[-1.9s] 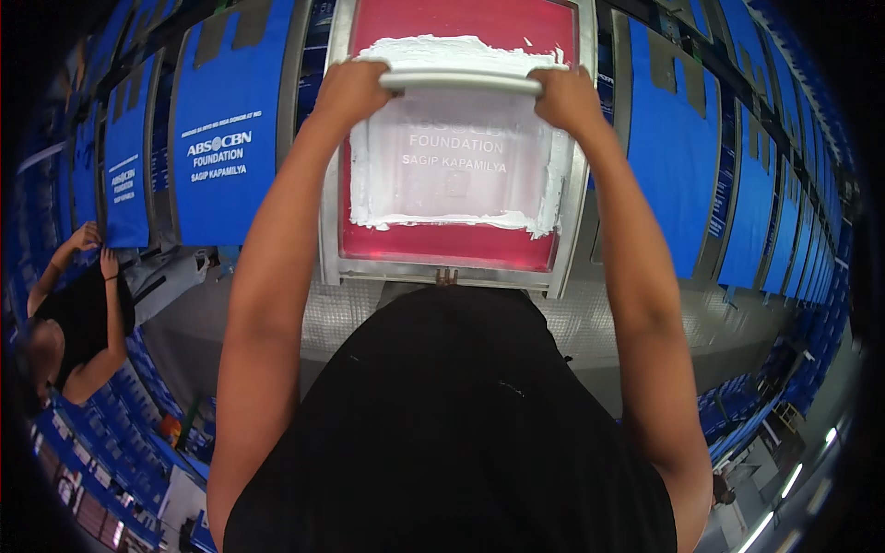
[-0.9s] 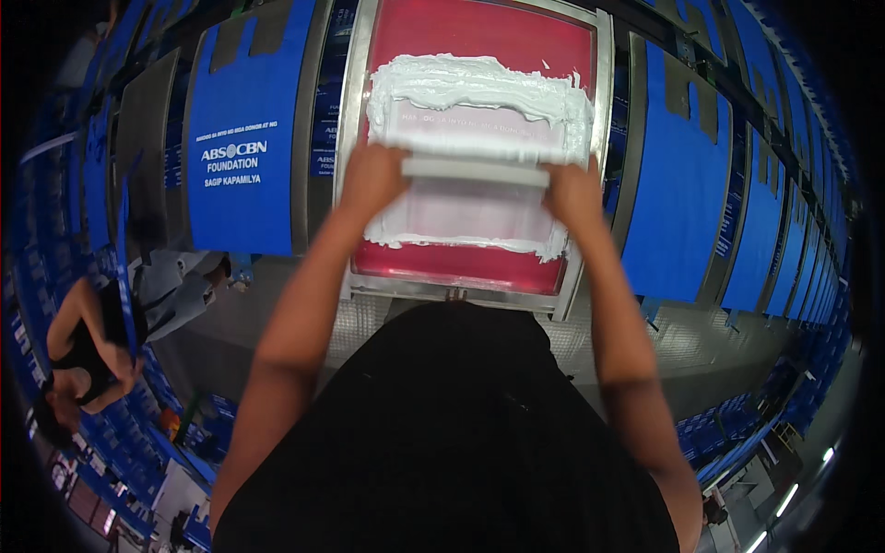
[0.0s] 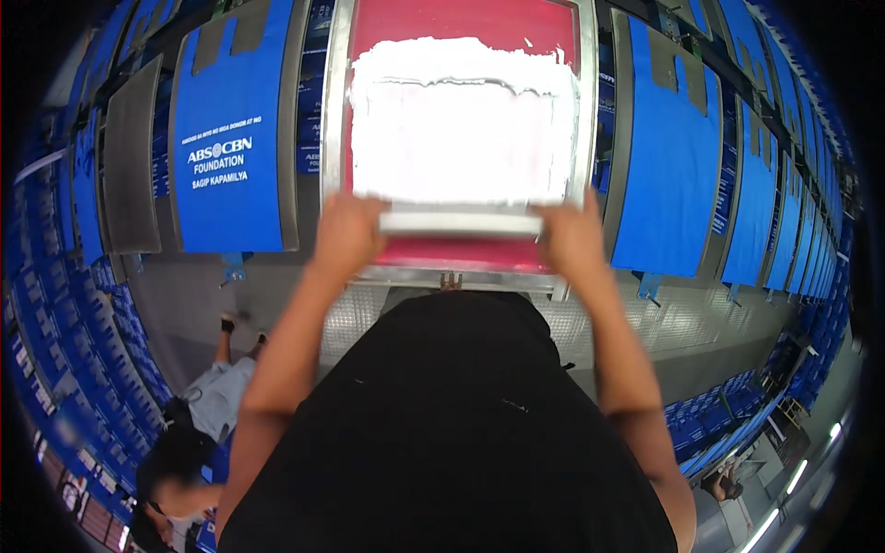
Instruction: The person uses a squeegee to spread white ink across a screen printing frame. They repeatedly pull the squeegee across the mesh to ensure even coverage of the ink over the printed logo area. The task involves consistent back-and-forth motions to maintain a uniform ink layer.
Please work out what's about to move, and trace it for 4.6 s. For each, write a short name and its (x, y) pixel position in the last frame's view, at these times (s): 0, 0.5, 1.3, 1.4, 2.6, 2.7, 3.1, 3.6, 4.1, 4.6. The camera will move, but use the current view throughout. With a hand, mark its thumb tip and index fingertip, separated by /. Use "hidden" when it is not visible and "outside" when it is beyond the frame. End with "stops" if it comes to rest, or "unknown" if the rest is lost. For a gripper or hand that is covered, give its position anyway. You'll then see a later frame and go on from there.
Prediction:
metal-handled squeegee: (460, 220) (464, 62) (438, 92) (441, 118) (602, 198) (655, 216) (676, 221) (679, 215) (675, 220) (670, 229)
screen printing frame with red mesh: (462, 127) (462, 127) (452, 132) (452, 132) (584, 158) (639, 175) (674, 191) (673, 200) stops
left hand: (383, 222)/(387, 200) (396, 67)/(383, 43) (458, 300)/(456, 318) (459, 300)/(457, 318) (453, 227)/(434, 205) (535, 233)/(511, 208) (595, 232)/(578, 213) (598, 229)/(578, 210) (595, 226)/(572, 210) (602, 243)/(581, 224)
right hand: (550, 224)/(534, 206) (557, 79)/(535, 60) (518, 116)/(493, 87) (520, 144)/(497, 117) (676, 235)/(677, 213) (712, 253)/(714, 232) (721, 251)/(722, 238) (721, 244)/(720, 230) (717, 246)/(715, 229) (714, 250)/(714, 235)

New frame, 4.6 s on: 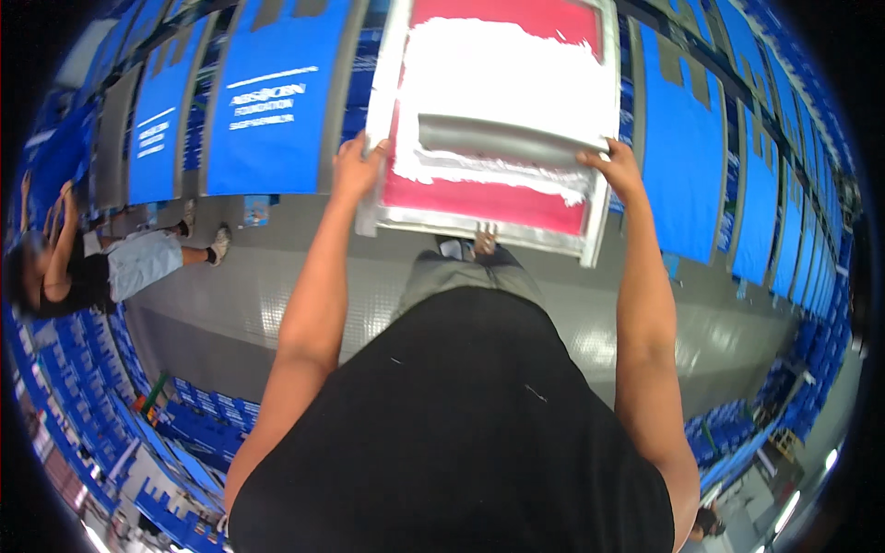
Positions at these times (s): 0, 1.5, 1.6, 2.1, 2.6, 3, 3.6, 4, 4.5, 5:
metal-handled squeegee: (509, 140) (511, 169) (501, 177) (521, 66) (509, 197) (512, 143) (506, 176) (505, 187) (515, 119) (523, 74)
left hand: (382, 139)/(366, 128) (402, 308)/(420, 268) (434, 197)/(428, 164) (447, 72)/(456, 50) (435, 196)/(440, 177) (441, 141)/(447, 126) (432, 177)/(444, 158) (427, 173)/(440, 152) (448, 114)/(446, 98) (464, 78)/(454, 65)
right hand: (583, 159)/(588, 148) (593, 202)/(594, 182) (590, 206)/(583, 182) (595, 101)/(587, 87) (585, 219)/(575, 199) (581, 167)/(571, 148) (580, 196)/(569, 178) (585, 194)/(572, 177) (596, 147)/(581, 129) (594, 111)/(582, 98)

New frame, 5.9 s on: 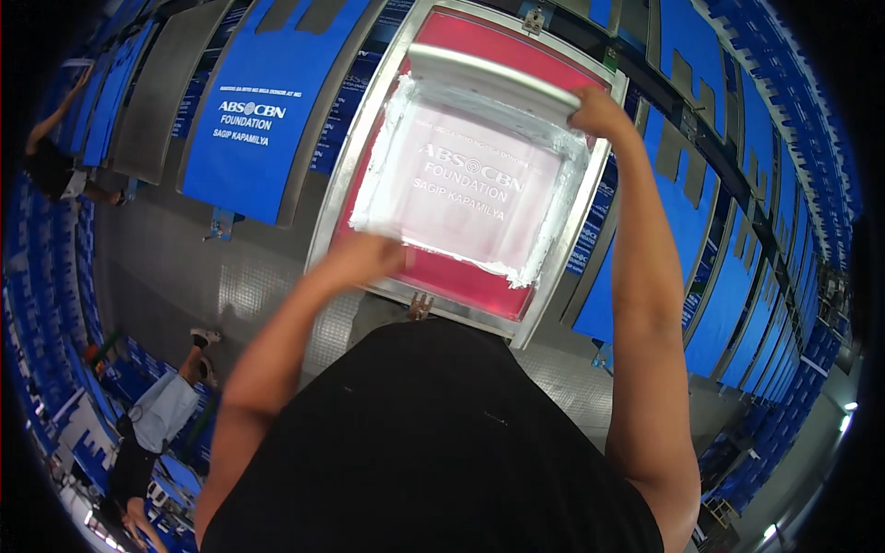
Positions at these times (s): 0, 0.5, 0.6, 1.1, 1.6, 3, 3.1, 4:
metal-handled squeegee: (495, 79) (477, 97) (457, 149) (445, 236) (478, 213) (634, 279) (634, 293) (633, 335)
screen printing frame with red mesh: (473, 167) (472, 165) (467, 168) (468, 171) (483, 178) (646, 260) (655, 268) (660, 266)
left hand: (413, 250)/(396, 244) (429, 324)/(424, 339) (430, 321)/(425, 337) (418, 309)/(408, 319) (327, 189)/(322, 175) (566, 264)/(545, 238) (586, 284)/(575, 253) (594, 328)/(606, 313)
right hand: (574, 124)/(570, 101) (540, 135)/(526, 105) (523, 192)/(508, 160) (521, 272)/(530, 248) (544, 242)/(550, 231) (672, 312)/(675, 298) (670, 322)/(674, 307) (664, 345)/(664, 334)

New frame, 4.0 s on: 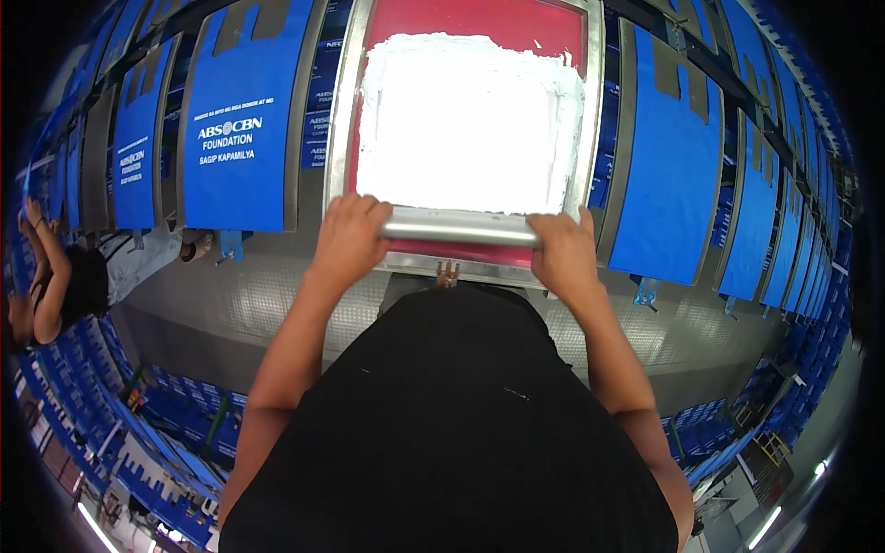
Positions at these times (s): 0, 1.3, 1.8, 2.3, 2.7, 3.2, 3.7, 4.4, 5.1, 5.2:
metal-handled squeegee: (459, 229) (481, 88) (480, 72) (478, 86) (462, 218) (470, 28) (462, 28) (444, 205) (557, 176) (614, 195)
screen printing frame with red mesh: (467, 122) (467, 122) (467, 122) (467, 122) (467, 122) (467, 122) (463, 122) (460, 124) (546, 143) (593, 157)
left hand: (381, 231)/(388, 208) (414, 102)/(405, 85) (419, 86)/(407, 71) (410, 98)/(406, 83) (390, 206)/(399, 191) (404, 59)/(381, 35) (452, 292)/(448, 305) (448, 279)/(435, 296) (394, 199)/(378, 183) (469, 207)/(452, 188)
right hand: (544, 240)/(535, 222) (560, 126)/(547, 107) (558, 110)/(546, 89) (552, 124)/(541, 102) (543, 231)/(529, 206) (577, 57)/(556, 35) (531, 47)/(510, 24) (520, 229)/(521, 201) (634, 216)/(634, 196) (676, 238)/(677, 219)

